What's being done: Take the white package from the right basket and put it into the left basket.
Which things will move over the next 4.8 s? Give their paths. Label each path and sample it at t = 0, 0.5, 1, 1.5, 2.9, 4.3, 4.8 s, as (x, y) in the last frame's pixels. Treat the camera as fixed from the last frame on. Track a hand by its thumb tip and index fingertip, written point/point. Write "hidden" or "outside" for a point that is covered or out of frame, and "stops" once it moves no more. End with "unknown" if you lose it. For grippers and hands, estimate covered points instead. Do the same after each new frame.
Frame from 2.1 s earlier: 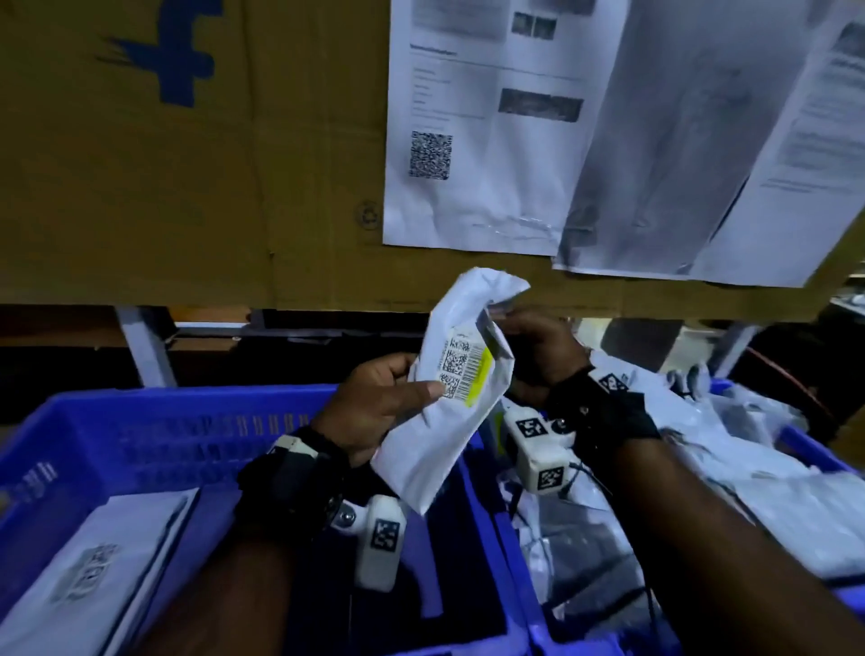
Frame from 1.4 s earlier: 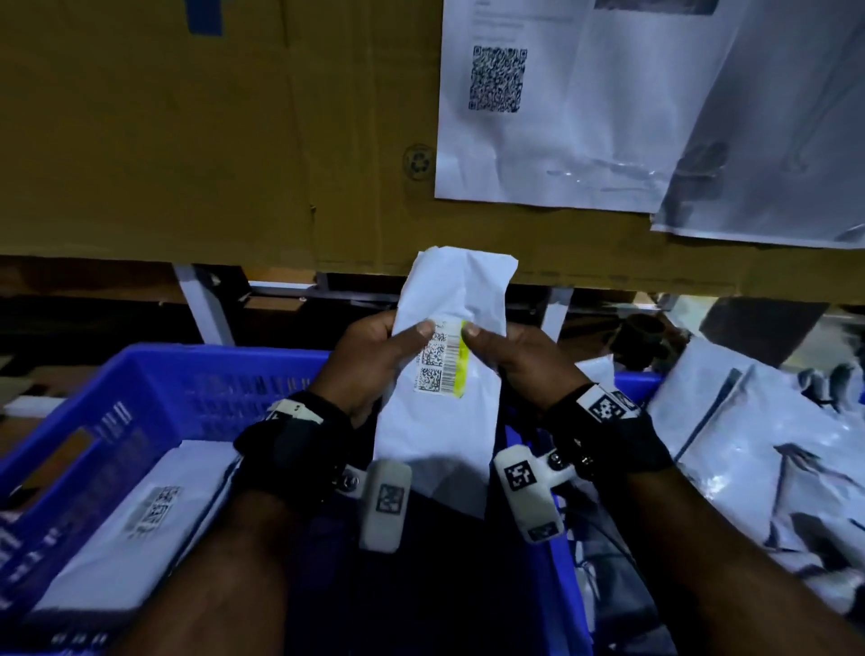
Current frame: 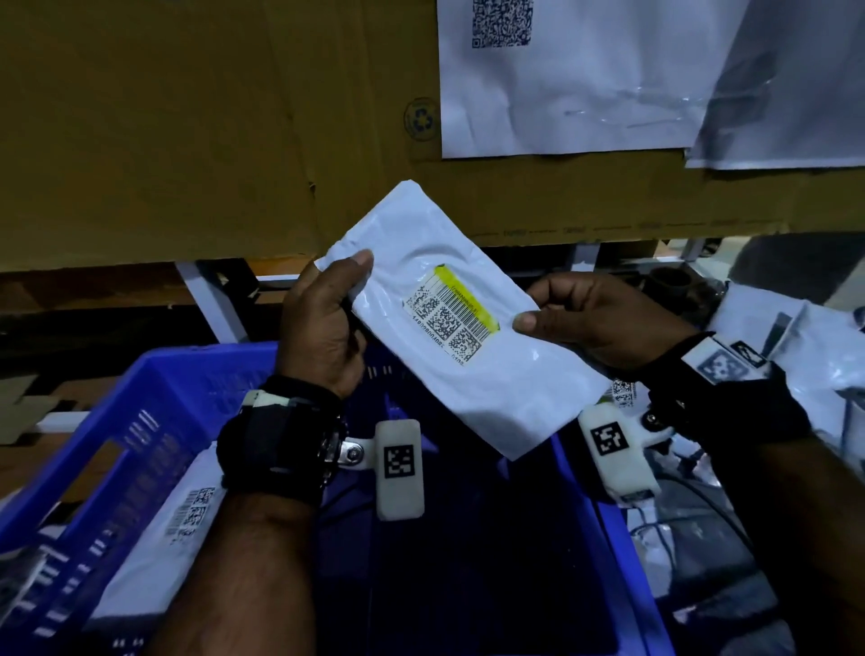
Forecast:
flat white package with yellow-striped label: (457, 322) (473, 313) (349, 268) (146, 297) (157, 534) (195, 521) (195, 521)
left hand: (375, 255)/(376, 245) (377, 320)/(382, 281) (250, 328)/(255, 288) (117, 429)/(139, 400) (43, 521)/(20, 533) (178, 451)/(151, 464) (531, 304)/(513, 318)
right hand: (525, 323)/(517, 318) (563, 273)/(573, 250) (528, 256)/(515, 291) (217, 305)/(211, 307) (158, 564)/(217, 455) (188, 419)/(206, 380) (650, 346)/(654, 338)

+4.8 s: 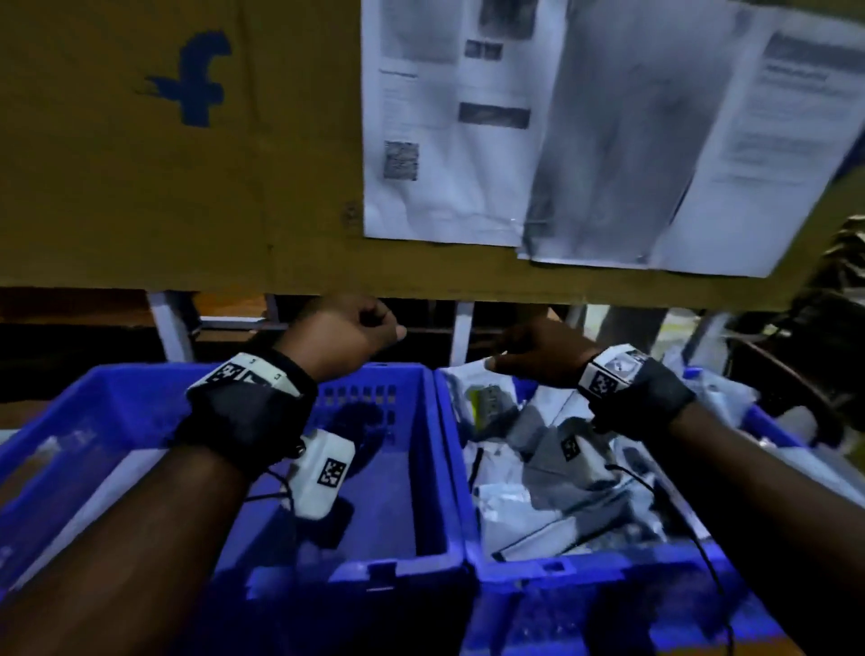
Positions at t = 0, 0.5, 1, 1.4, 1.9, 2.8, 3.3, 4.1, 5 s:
small white package with yellow-striped label: (482, 396) (470, 395) (504, 353) (471, 356) (454, 351) (445, 360) (415, 360) (142, 414) (212, 418)
left hand: (406, 329)/(396, 337) (414, 367)/(419, 369) (462, 378)/(449, 344) (458, 372)/(458, 354) (424, 333)/(437, 341) (422, 338)/(427, 332) (412, 336)/(402, 337) (111, 394)/(112, 396) (200, 395)/(174, 388)
right hand: (486, 364)/(493, 362) (478, 392)/(487, 354) (524, 317)/(538, 309) (493, 327)/(489, 319) (472, 360)/(462, 355) (466, 375)/(457, 374) (430, 362)/(424, 363) (178, 408)/(167, 415) (234, 418)/(227, 425)

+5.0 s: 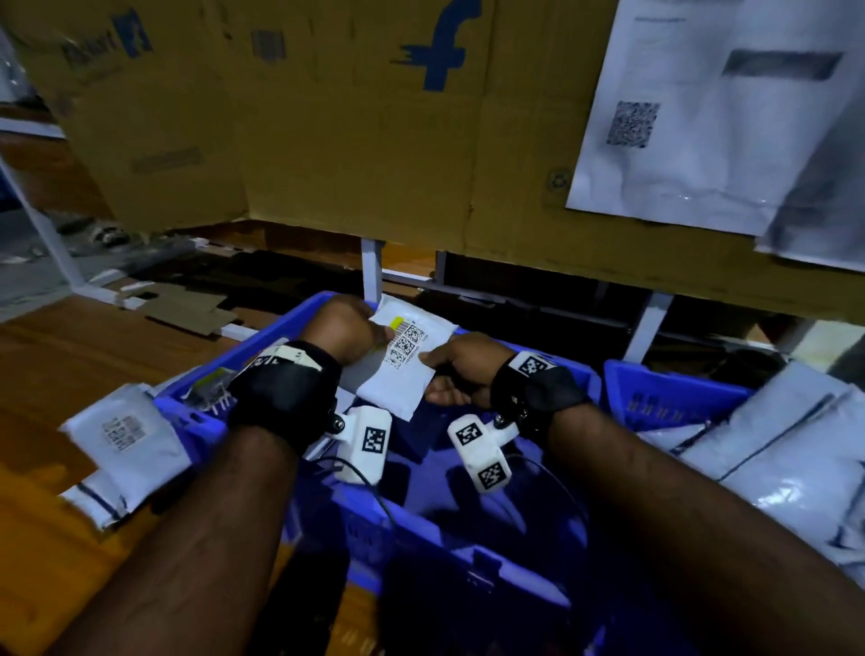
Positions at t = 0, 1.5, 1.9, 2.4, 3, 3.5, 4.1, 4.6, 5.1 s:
small white package with yellow-striped label: (401, 354) (286, 403) (277, 404) (280, 410) (272, 425) (277, 428) (294, 407) stops
left hand: (397, 332)/(376, 322) (269, 371)/(271, 366) (283, 371)/(262, 372) (281, 374)/(262, 375) (275, 371)/(259, 373) (280, 369)/(267, 366) (314, 391)/(314, 374) (340, 365)/(332, 354) (516, 302)/(515, 269)
right hand: (420, 358)/(413, 363) (306, 407)/(323, 426) (314, 418)/(322, 417) (322, 420)/(338, 425) (278, 433)/(274, 420) (274, 432)/(277, 420) (350, 372)/(368, 365) (364, 370)/(383, 371) (628, 257)/(636, 273)

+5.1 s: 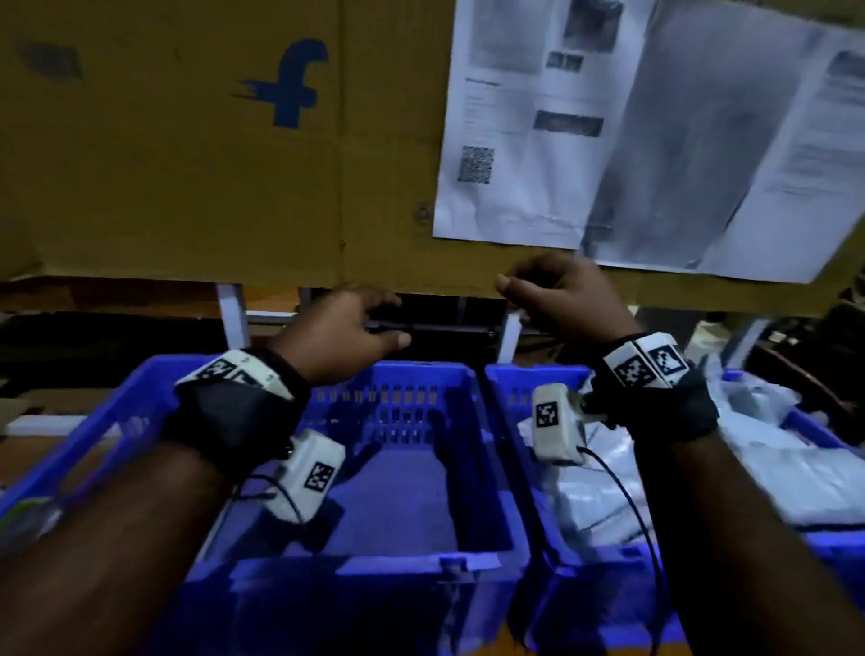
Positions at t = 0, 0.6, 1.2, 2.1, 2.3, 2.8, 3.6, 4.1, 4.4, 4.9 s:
glossy white package with barcode label: hidden (643, 386) (584, 332) (389, 339) (380, 340) (377, 335) (394, 318) (287, 318) (224, 324) (203, 330)
left hand: (409, 332)/(401, 300) (443, 342)/(443, 337) (451, 318)/(453, 322) (362, 298)/(363, 296) (351, 301)/(355, 298) (359, 300)/(360, 292) (387, 342)/(393, 308) (231, 349)/(247, 321) (163, 353)/(173, 332) (169, 317)/(164, 288)
right hand: (497, 280)/(505, 292) (599, 406)/(650, 379) (609, 329)/(623, 303) (399, 348)/(390, 333) (390, 350)/(380, 332) (400, 360)/(393, 342) (407, 309)/(401, 303) (329, 283)/(315, 286) (280, 291)/(267, 294) (283, 316)/(268, 297)

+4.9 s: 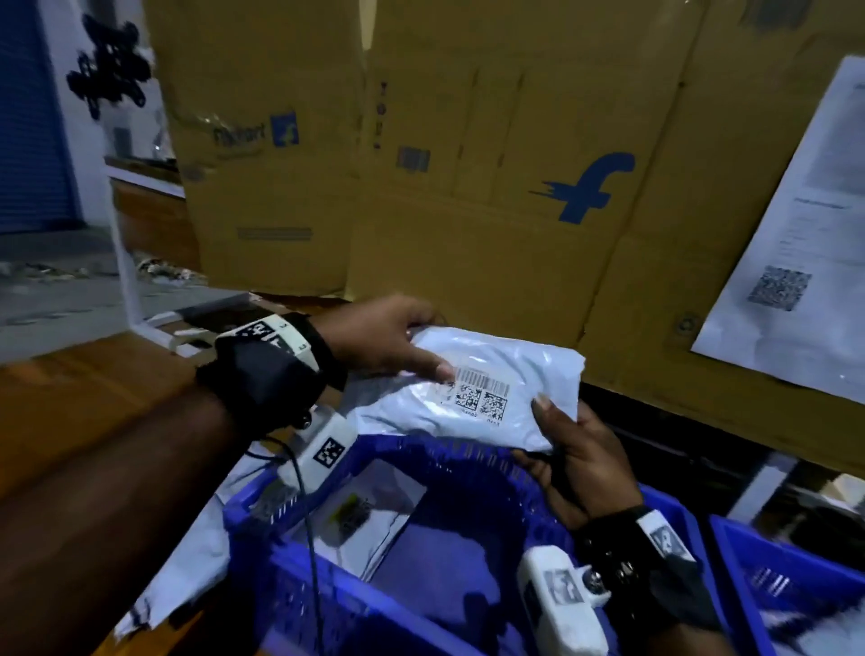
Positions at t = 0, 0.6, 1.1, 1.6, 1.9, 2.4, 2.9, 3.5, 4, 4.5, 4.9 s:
glossy white package with barcode label: (466, 390) (481, 362) (476, 358) (477, 396) (516, 355) (524, 374) (450, 409) (361, 501) (348, 516) (348, 503) (337, 522)
left hand: (452, 373)/(447, 344) (425, 344)/(421, 316) (413, 328)/(400, 318) (485, 419)/(467, 386) (522, 378)/(511, 344) (503, 398)/(494, 375) (409, 422)/(414, 414) (332, 460)/(337, 446) (345, 464)/(342, 448) (340, 468)/(339, 448) (340, 457)/(339, 445)
right hand: (538, 399)/(523, 375) (542, 388)/(534, 363) (563, 371)/(547, 359) (554, 357)/(549, 360) (586, 353)/(567, 346) (559, 342)/(537, 352) (474, 391)/(470, 401) (388, 497)/(385, 499) (358, 485)/(408, 463) (316, 552)/(315, 507) (296, 533)/(334, 508)

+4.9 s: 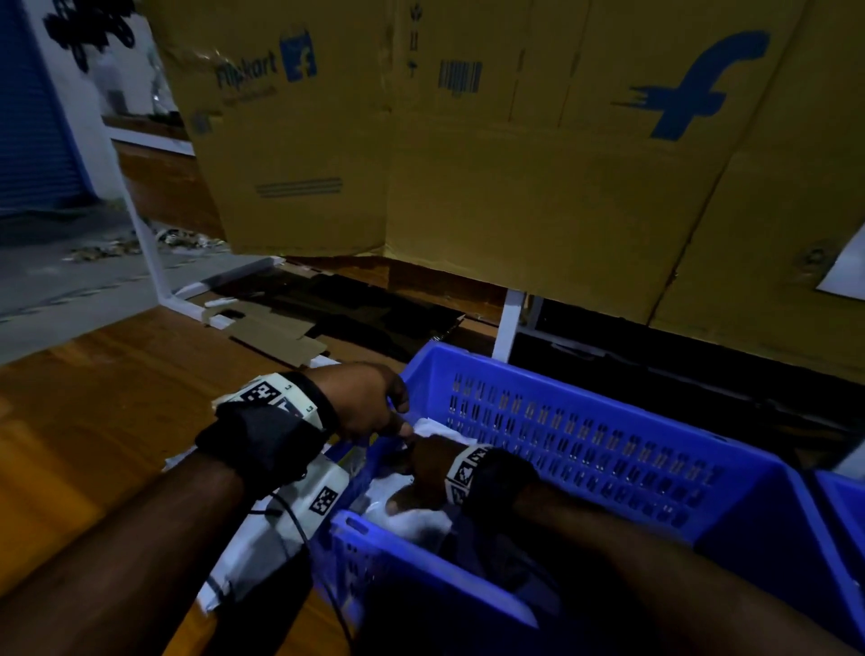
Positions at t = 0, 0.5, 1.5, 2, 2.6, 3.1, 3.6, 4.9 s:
glossy white package with barcode label: (406, 490) (459, 470) stops
white package with black stripe: hidden hidden outside outside outside outside (842, 398) outside
left hand: (411, 430)/(406, 416) (554, 392)/(542, 386) outside outside outside (855, 367)/(848, 349) (810, 333)/(801, 326) (842, 361)/(783, 333)
right hand: (370, 506)/(400, 476) (567, 392)/(560, 373) outside outside outside outside (833, 453)/(812, 426) outside

